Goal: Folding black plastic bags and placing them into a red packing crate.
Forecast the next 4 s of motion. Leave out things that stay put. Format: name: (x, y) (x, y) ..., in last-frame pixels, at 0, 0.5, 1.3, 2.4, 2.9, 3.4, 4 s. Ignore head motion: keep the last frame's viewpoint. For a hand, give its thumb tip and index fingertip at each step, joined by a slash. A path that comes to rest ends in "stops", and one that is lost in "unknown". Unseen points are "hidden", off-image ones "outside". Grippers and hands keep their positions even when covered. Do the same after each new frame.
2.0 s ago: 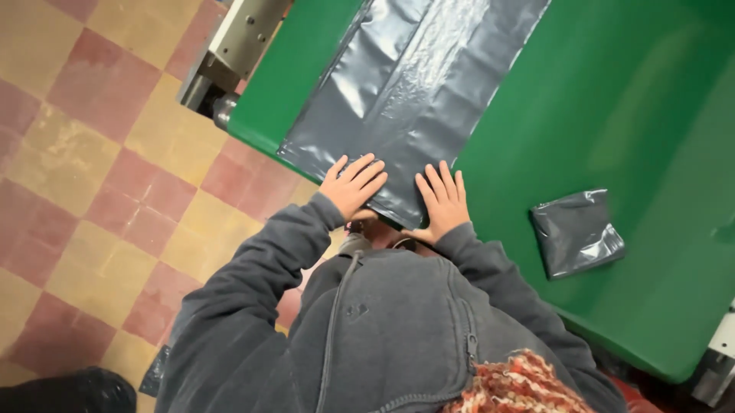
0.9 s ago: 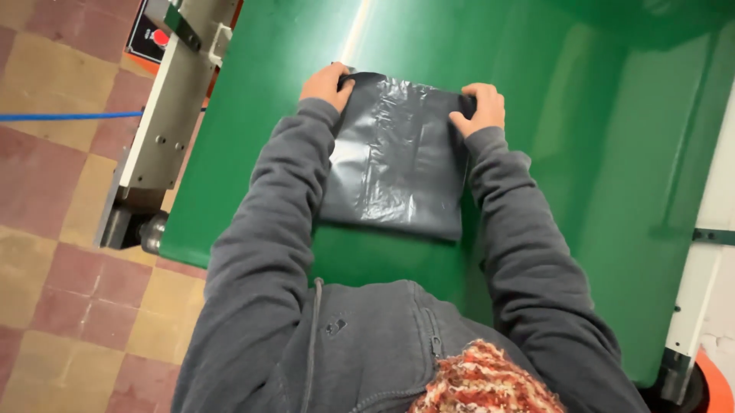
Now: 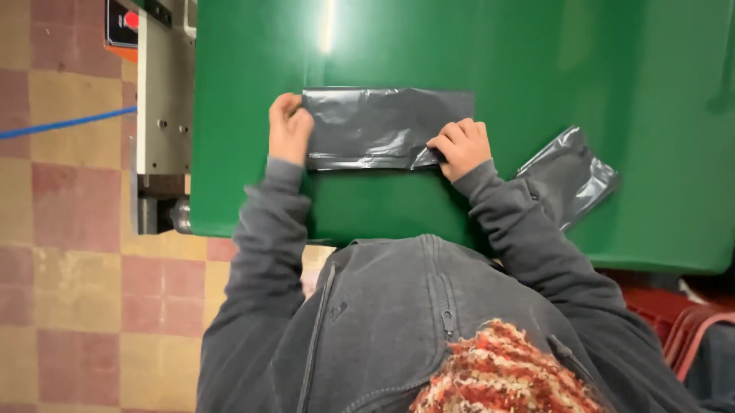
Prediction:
black plastic bag: (388, 128) (410, 147) (532, 155) (624, 268) outside hidden hidden
black plastic bag: (568, 178) (568, 178) (584, 123) (618, 272) outside hidden hidden
left hand: (309, 115)/(299, 96) (391, 185)/(388, 182) (504, 146)/(485, 135) (619, 257)/(656, 251) (614, 299)/(640, 286) (566, 284)/(584, 272) (568, 314)/(574, 298)
right hand: (440, 157)/(431, 145) (400, 209)/(384, 190) (547, 155)/(578, 143) (617, 274)/(647, 253) outside (659, 405)/(655, 409) (664, 273)/(680, 248)

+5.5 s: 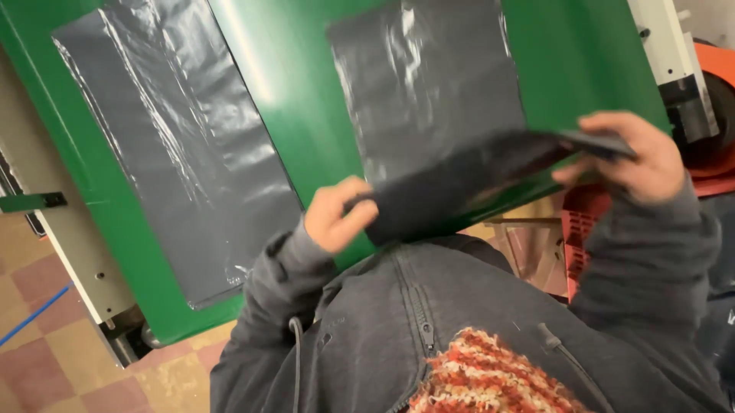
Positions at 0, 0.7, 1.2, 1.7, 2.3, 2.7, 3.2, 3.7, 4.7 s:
black plastic bag: (442, 126) (443, 116) (452, 127) (470, 131) (505, 127) (509, 133) (466, 149) (430, 170) (430, 170)
black plastic bag: (178, 143) (178, 143) (178, 143) (178, 143) (178, 143) (178, 143) (188, 207) (165, 190) (255, 174)
left hand: (370, 203)/(370, 196) (371, 78)/(356, 60) (328, 128)/(381, 116) (415, 192)/(412, 178) (456, 116)/(454, 127) (471, 119)/(455, 118) (373, 223)/(341, 187) (300, 235)/(281, 219) (185, 140)/(176, 132)
right hand: (593, 158)/(579, 125) (472, 37)/outside (525, 124)/(518, 116) (498, 156)/(493, 143) (523, 148)/(513, 140) (528, 136)/(535, 129) (454, 148)/(452, 130) (307, 208)/(290, 189) (333, 100)/(336, 94)

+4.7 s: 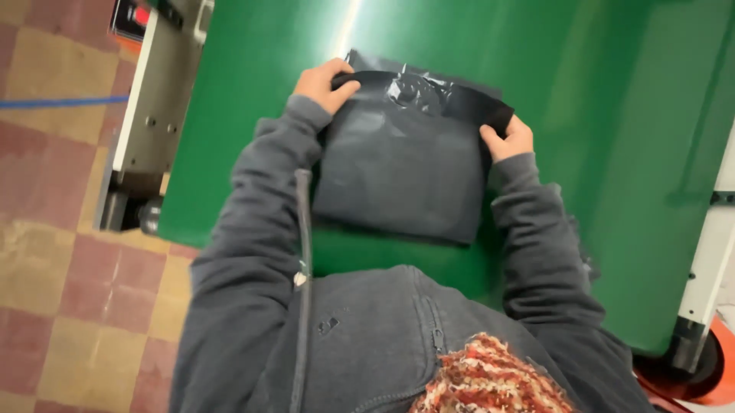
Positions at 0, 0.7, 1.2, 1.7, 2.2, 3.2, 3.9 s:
black plastic bag: (583, 255) (583, 255) (583, 255) (583, 255) (583, 255) (586, 277) outside
black plastic bag: (404, 155) (401, 137) (379, 176) (402, 195) (435, 187) (545, 245) outside
left hand: (356, 89)/(350, 78) (373, 105)/(380, 115) (322, 195)/(307, 159) (378, 178)/(377, 199) (420, 173)/(407, 163) (535, 232)/(533, 219) (630, 376)/(653, 373)
right hand: (482, 131)/(486, 127) (452, 103)/(456, 92) (437, 205)/(433, 196) (396, 240)/(393, 235) (435, 211)/(435, 206) (563, 248)/(617, 222) outside

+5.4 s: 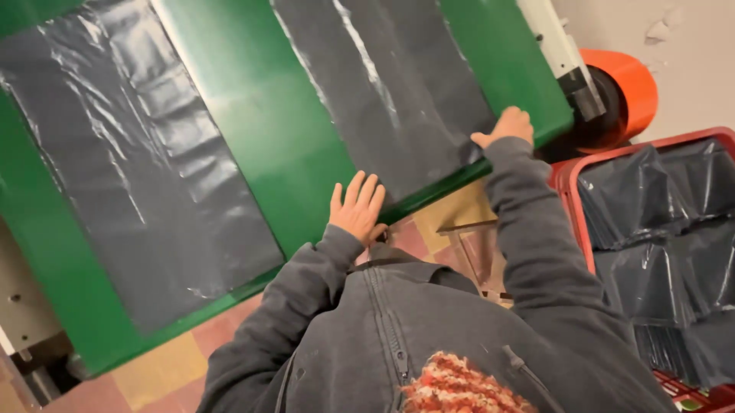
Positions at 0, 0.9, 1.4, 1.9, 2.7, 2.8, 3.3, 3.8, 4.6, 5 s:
black plastic bag: (385, 86) (369, 146) (374, 135) (356, 144) (381, 173) (383, 165) (410, 139) (392, 159) (386, 165) (386, 165)
black plastic bag: (138, 161) (138, 161) (138, 161) (138, 161) (138, 161) (138, 161) (138, 161) (138, 161) (139, 193) (171, 138)
left hand: (382, 229)/(379, 187) (306, 158)/(301, 154) (285, 104)/(280, 109) (317, 125)/(315, 119) (346, 230)/(336, 215) (349, 225)/(344, 217) (372, 124)/(388, 151) (334, 204)/(309, 183) (186, 330)/(179, 317) (29, 147)/(16, 143)
right hand: (474, 132)/(506, 110) (475, 118)/(460, 91) (389, 65)/(387, 30) (375, 74)/(373, 62) (431, 191)/(420, 178) (407, 211)/(391, 182) (428, 178)/(421, 172) (417, 176)/(419, 161) (270, 260)/(254, 257) (196, 89)/(181, 62)

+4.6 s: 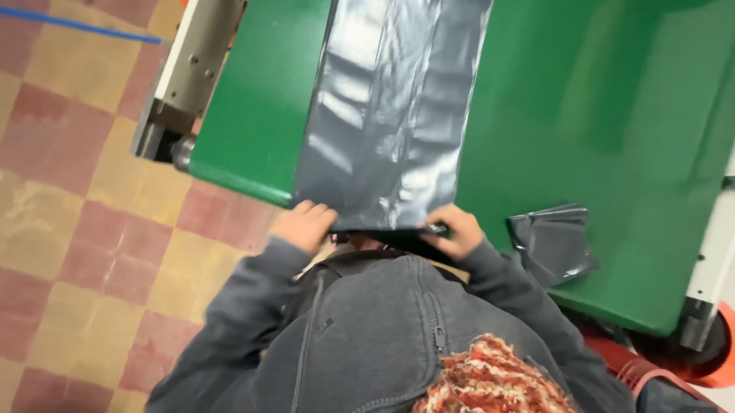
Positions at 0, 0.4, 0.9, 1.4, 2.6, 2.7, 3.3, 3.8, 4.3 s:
black plastic bag: (552, 244) (552, 244) (552, 244) (552, 244) (552, 244) (552, 244) (544, 244) (526, 242) outside
black plastic bag: (390, 115) (410, 103) (395, 102) (378, 120) (395, 152) (393, 156) (513, 230) (483, 221) (526, 409)
left hand: (330, 232)/(334, 218) (359, 32)/(352, 23) outside (286, 44)/(332, 59) (397, 133)/(377, 121) (404, 136)/(389, 124) (539, 212)/(524, 199) (522, 219)/(519, 203) (565, 355)/(598, 352)
right hand: (428, 234)/(424, 222) (484, 83)/(491, 60) (447, 37)/(463, 12) (434, 124)/(431, 114) (416, 177)/(413, 170) (415, 178)/(412, 172) (576, 248)/(605, 253) (538, 244)/(580, 236) outside

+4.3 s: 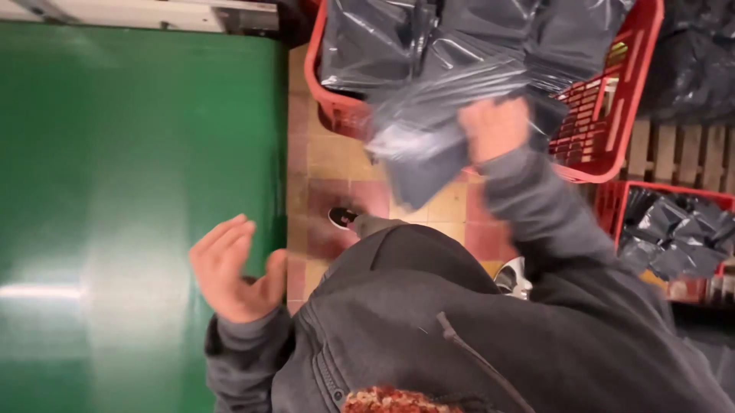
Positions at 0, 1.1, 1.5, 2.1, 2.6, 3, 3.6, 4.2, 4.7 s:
black plastic bag: hidden outside outside outside outside (46, 267) outside (110, 269) (125, 255)
left hand: (277, 240)/(249, 232) (267, 249)/(255, 243) (285, 241)/(263, 233) (280, 250)/(233, 230) (176, 347)/(167, 336) (36, 223)/(36, 226) (52, 251)/(71, 220) (155, 261)/(144, 251) (222, 245)/(220, 241)
right hand: (474, 117)/(471, 113) (336, 131)/(323, 116) (256, 84)/(241, 54) (286, 78)/(296, 30) (245, 82)/(242, 81) (80, 62)/(79, 41) (39, 98)/(13, 84) (216, 139)/(194, 146) (229, 237)/(196, 242)

